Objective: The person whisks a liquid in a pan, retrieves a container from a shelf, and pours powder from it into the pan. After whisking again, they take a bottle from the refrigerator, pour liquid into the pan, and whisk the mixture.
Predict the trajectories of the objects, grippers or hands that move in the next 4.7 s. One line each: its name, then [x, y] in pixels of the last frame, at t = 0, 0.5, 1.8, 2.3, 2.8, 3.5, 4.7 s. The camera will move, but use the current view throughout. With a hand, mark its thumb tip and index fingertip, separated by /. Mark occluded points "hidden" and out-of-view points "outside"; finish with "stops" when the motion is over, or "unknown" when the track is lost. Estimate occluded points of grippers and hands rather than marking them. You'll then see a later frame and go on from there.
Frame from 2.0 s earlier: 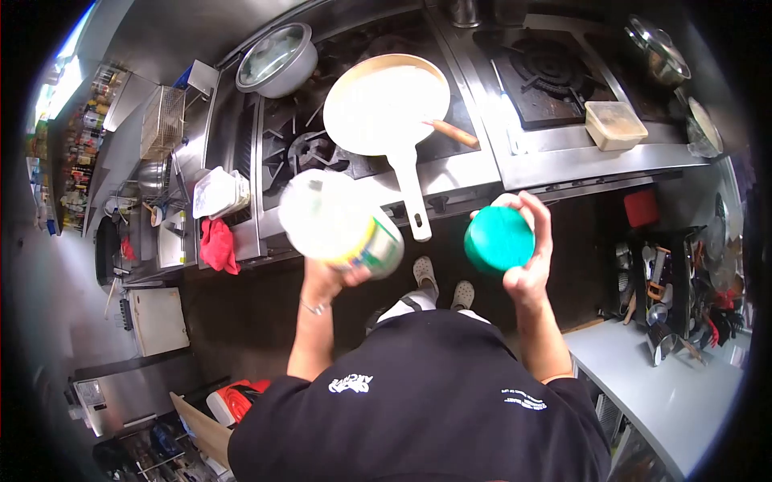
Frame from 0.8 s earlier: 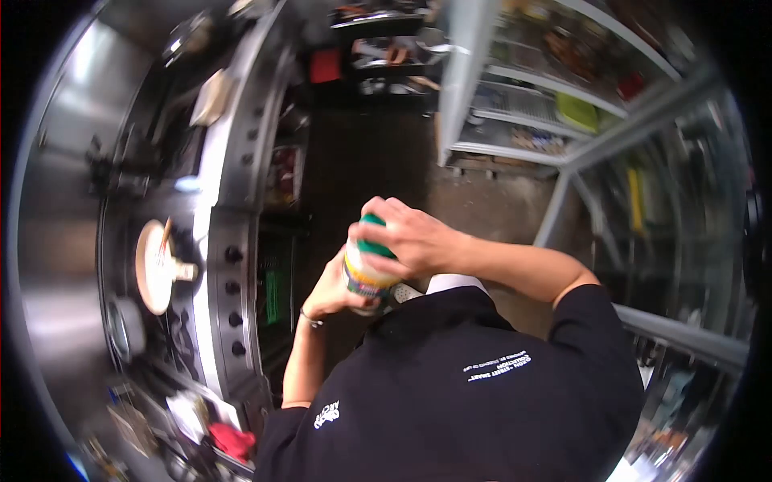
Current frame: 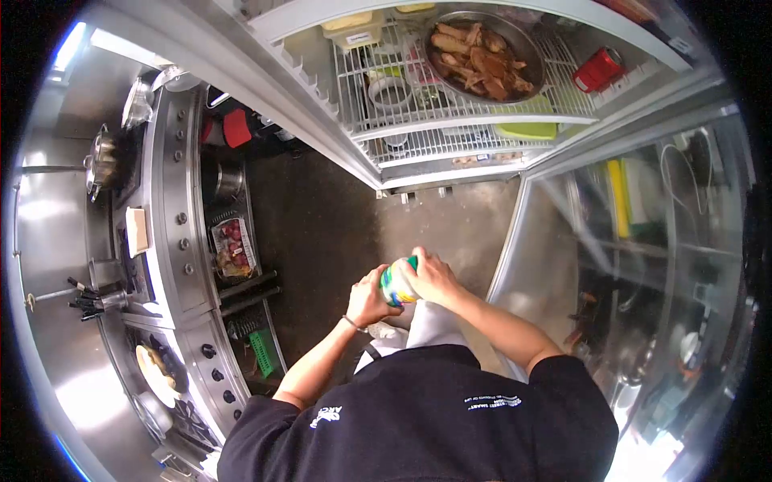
plastic jar with yellow-green label: [397, 286] [415, 243] hidden hidden hidden hidden hidden
green jar lid: [411, 265] [435, 235] hidden hidden hidden hidden hidden
left hand: [397, 309]/[388, 268] [415, 263]/[407, 226] [379, 386]/[379, 389] [374, 400]/[371, 395] [347, 425]/[343, 418] [309, 417]/[310, 419] [275, 418]/[279, 417]
right hand: [400, 263]/[417, 263] [431, 248]/[429, 215] [438, 262]/[443, 261] [404, 309]/[409, 306] unknown

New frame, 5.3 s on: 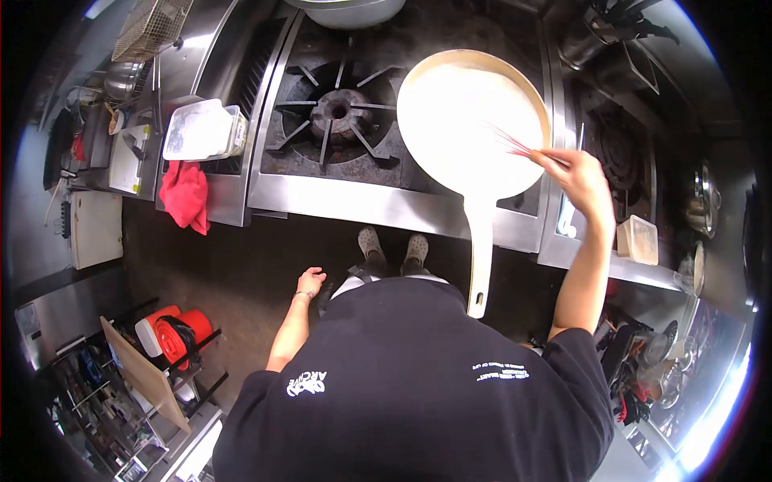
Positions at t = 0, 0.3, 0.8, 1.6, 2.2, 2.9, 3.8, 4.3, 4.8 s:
red whisk with wooden handle: [531, 153] [529, 149] [516, 120] [489, 120] [515, 141] [541, 179] [556, 147] [493, 107] [485, 154]
right hand: [541, 156]/[543, 149] [546, 153]/[546, 143] [531, 129]/[532, 119] [508, 123]/[511, 114] [526, 148]/[527, 139] [561, 180]/[563, 173] [567, 153]/[572, 151] [506, 110]/[514, 102] [497, 152]/[498, 145]

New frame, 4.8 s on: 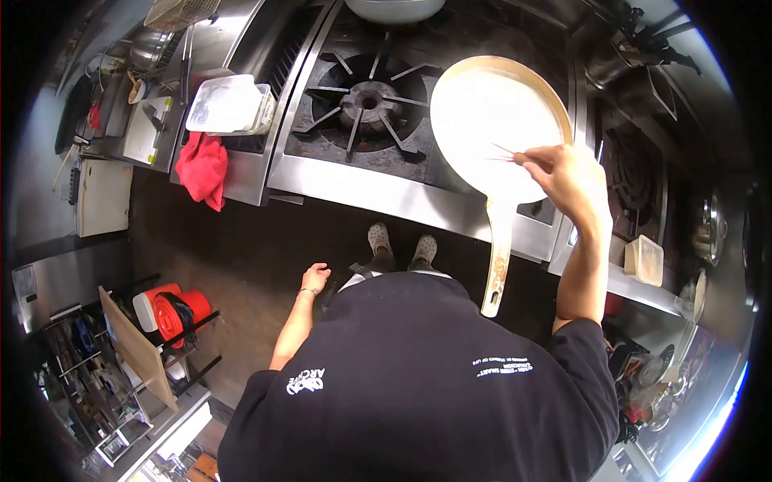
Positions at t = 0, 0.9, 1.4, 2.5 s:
red whisk with wooden handle: [515, 157] [534, 184] [514, 152] [510, 149]
right hand: [527, 156]/[527, 150] [527, 199]/[532, 196] [510, 183]/[512, 168] [498, 179]/[500, 163]

